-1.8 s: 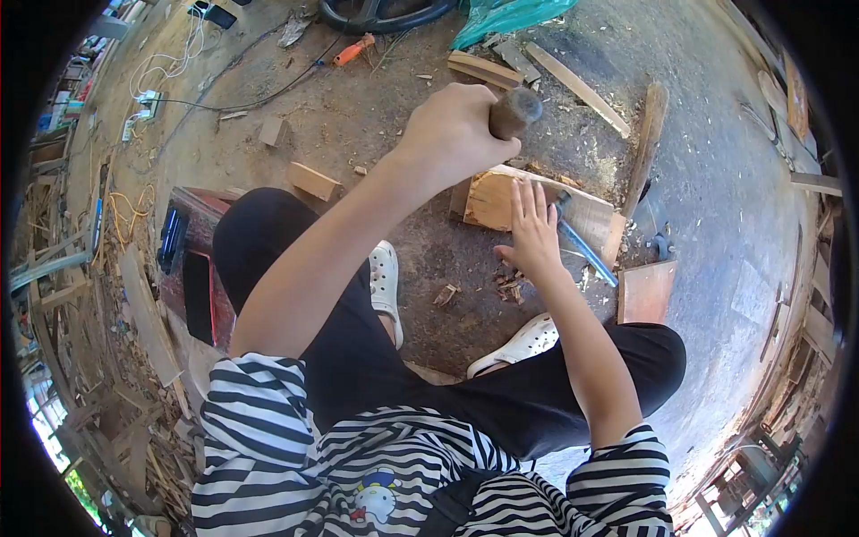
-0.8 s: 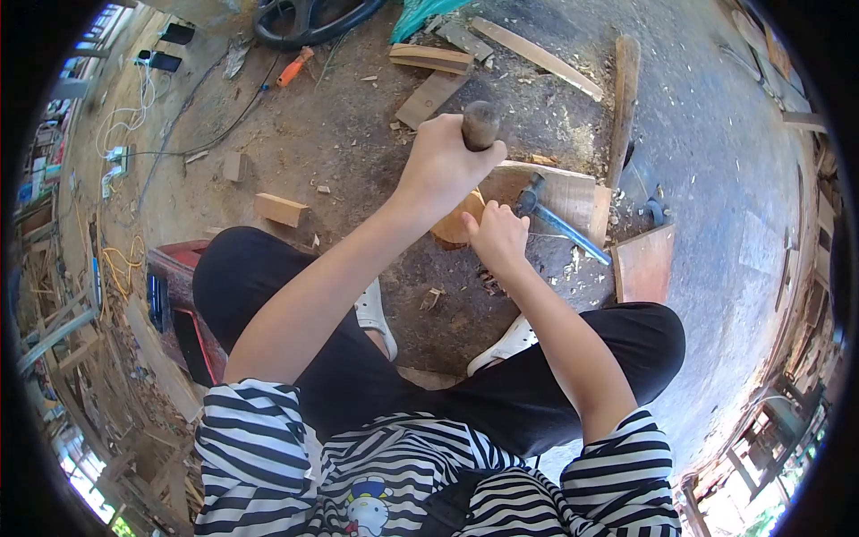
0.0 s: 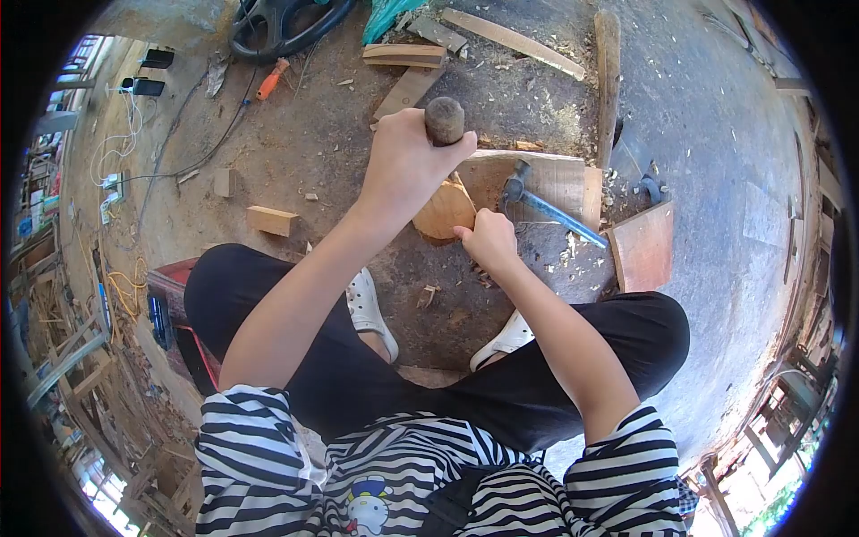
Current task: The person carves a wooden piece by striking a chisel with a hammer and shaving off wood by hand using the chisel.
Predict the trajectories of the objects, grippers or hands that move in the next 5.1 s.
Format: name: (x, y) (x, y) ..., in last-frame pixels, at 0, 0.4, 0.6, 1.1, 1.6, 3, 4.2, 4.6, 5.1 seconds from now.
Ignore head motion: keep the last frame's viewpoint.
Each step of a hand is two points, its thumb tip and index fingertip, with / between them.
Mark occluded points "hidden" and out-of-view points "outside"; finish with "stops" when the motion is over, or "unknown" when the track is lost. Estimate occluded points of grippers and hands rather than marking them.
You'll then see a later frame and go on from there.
wooden-handled chisel: (444, 132) (442, 133) (449, 138) (475, 150) (466, 140) (469, 168) (500, 164) (496, 158) (494, 154)
blue-handled claw hammer: (548, 209) (548, 209) (548, 209) (548, 209) (548, 209) (664, 278) (675, 313) (609, 279) (658, 331)
small rounded wood block: (444, 211) (449, 206) (450, 205) (457, 211) (464, 216) stops
left hand: (472, 138)/(452, 145) (470, 141)/(455, 145) (475, 146)/(460, 147) (498, 161)/(480, 158) (487, 150)/(464, 150) (496, 180)/(485, 171) (514, 179)/(489, 172) (514, 173)/(494, 165) (511, 171)/(489, 163)
right hand: (457, 230)/(480, 226) (454, 228)/(477, 232) (452, 230)/(475, 235) (451, 230)/(473, 235) (540, 197)/(551, 183) (644, 346)/(675, 295) (633, 364)/(695, 311) (607, 335)/(644, 284) (632, 372)/(701, 326)

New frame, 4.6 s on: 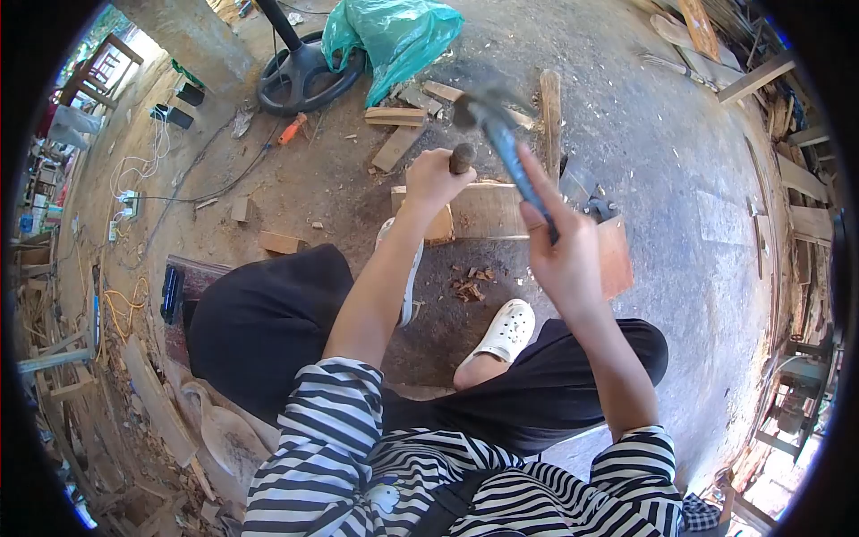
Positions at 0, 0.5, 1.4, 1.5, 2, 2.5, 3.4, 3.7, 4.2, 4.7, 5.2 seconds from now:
blue-handled claw hammer: (510, 158) (525, 145) (549, 122) (591, 121) (524, 151) (503, 168) (524, 152) (584, 94) (547, 131) (555, 113) (594, 106)
right hand: (531, 209)/(527, 152) (541, 198)/(541, 130) (559, 182)/(565, 116) (570, 185)/(597, 123) (539, 202)/(553, 150) (516, 200)/(509, 149) (557, 183)/(580, 134) (582, 162)/(597, 98) (558, 177)/(567, 120) (566, 168)/(574, 109) (574, 176)/(584, 111)

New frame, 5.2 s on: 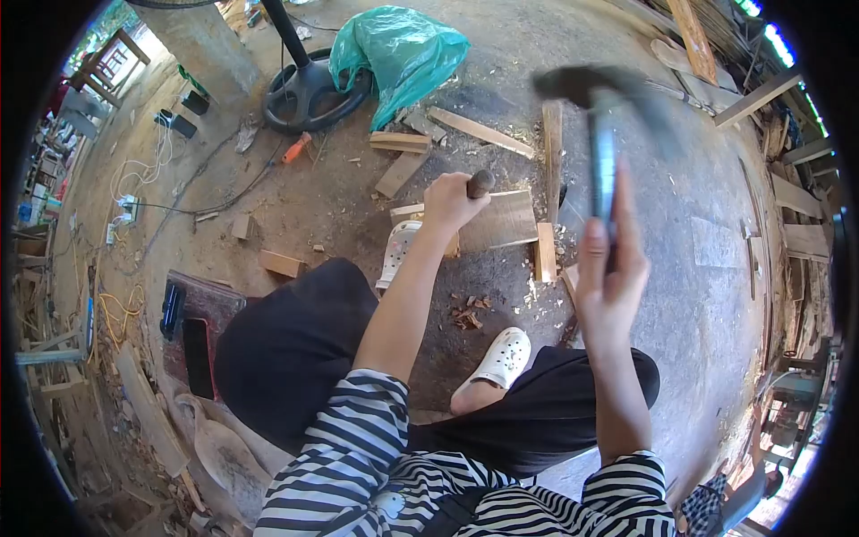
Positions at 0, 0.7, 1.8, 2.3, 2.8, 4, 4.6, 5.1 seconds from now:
wooden-handled chisel: (476, 188) (475, 187) (483, 193) (475, 171) (473, 197) (471, 218) (475, 219) (475, 209)
blue-handled claw hammer: (604, 158) (530, 211) (567, 243) (533, 207) (477, 190) (649, 224) (645, 224) (609, 227)
small rounded wood block: (451, 243) (451, 243) (451, 243) (451, 243) (441, 238) (425, 213) stops
left hand: (488, 197)/(471, 193) (487, 197)/(472, 195) (501, 202)/(488, 202) (497, 177)/(487, 185) (492, 208)/(483, 209) (495, 223)/(483, 230) stops
right hand: (581, 227)/(596, 166) (539, 254)/(542, 208) (570, 280)/(575, 252) (535, 229)/(541, 205) (478, 209)/(481, 191) (633, 281)/(658, 230) (609, 285)/(650, 235) (577, 276)/(609, 225)

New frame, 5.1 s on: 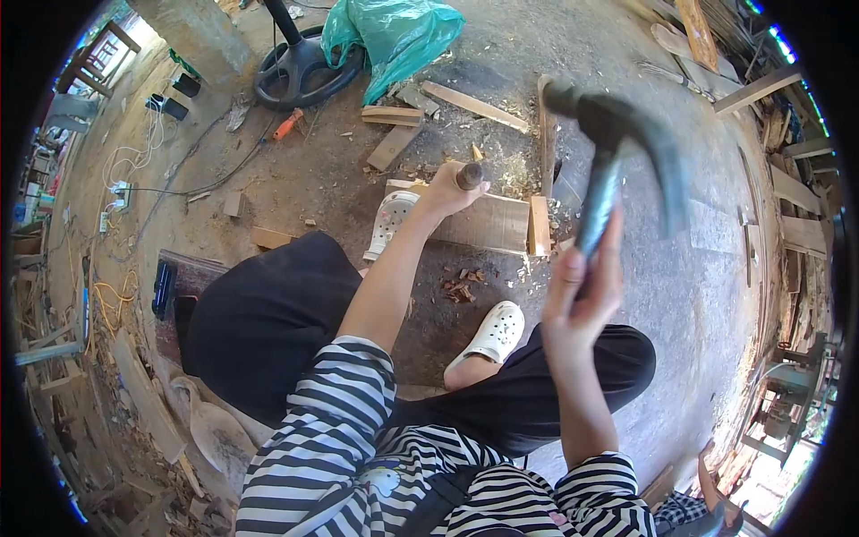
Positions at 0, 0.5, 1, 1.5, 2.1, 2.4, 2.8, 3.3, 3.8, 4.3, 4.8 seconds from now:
blue-handled claw hammer: (603, 188) (539, 190) (515, 196) (522, 193) (581, 151) (520, 199) (585, 192) (555, 191) (563, 202) (543, 190) (530, 196)
right hand: (570, 239)/(602, 185) (531, 240)/(555, 191) (521, 239)/(534, 202) (528, 228)/(539, 227) (570, 208)/(576, 222) (522, 239)/(530, 245) (554, 220)/(570, 221) (527, 222)/(539, 225) (554, 223)/(565, 217) (527, 226)/(539, 227) (515, 227)/(532, 238)

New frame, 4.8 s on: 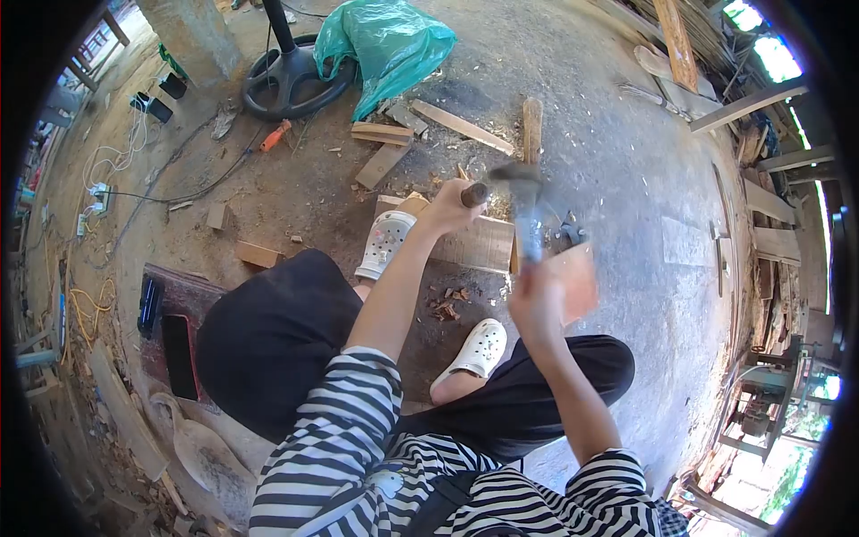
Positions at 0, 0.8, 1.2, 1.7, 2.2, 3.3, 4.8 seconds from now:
wooden-handled chisel: (471, 197) (456, 208) (453, 215) (459, 217) (459, 216) (416, 223) (446, 197)
blue-handled claw hammer: (529, 228) (556, 251) (555, 246) (511, 245) (504, 255) (544, 260) (548, 289)
left hand: (483, 205)/(475, 210) (479, 212)/(467, 218) (478, 217)/(465, 224) (479, 220)/(466, 226) (480, 218)/(468, 224) (440, 218)/(434, 227) (464, 180)/(457, 193)
right hand: (514, 258)/(528, 267) (550, 282)/(549, 287) (551, 274)/(544, 281) (524, 293)/(526, 246) (514, 299)/(514, 250) (540, 287)/(552, 259) (549, 302)/(550, 284)

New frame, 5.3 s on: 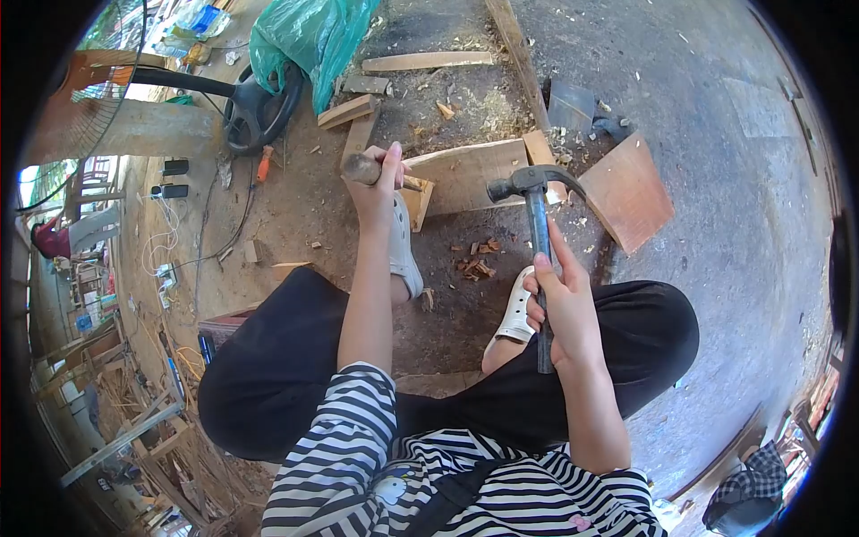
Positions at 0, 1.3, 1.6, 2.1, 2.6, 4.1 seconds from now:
wooden-handled chisel: (378, 175) (391, 167) (387, 166) (393, 165) stops
blue-handled claw hammer: (540, 235) (417, 183) (291, 189) (323, 133) (409, 129) (364, 199)
left hand: (395, 147)/(394, 168) (410, 156)/(410, 166) (403, 157)/(402, 169) (408, 158)/(405, 167) stops
right hand: (539, 257)/(548, 224) (455, 256)/(422, 186) (364, 280)/(295, 188) (367, 264)/(311, 168) (406, 259)/(363, 182) (425, 249)/(346, 191)

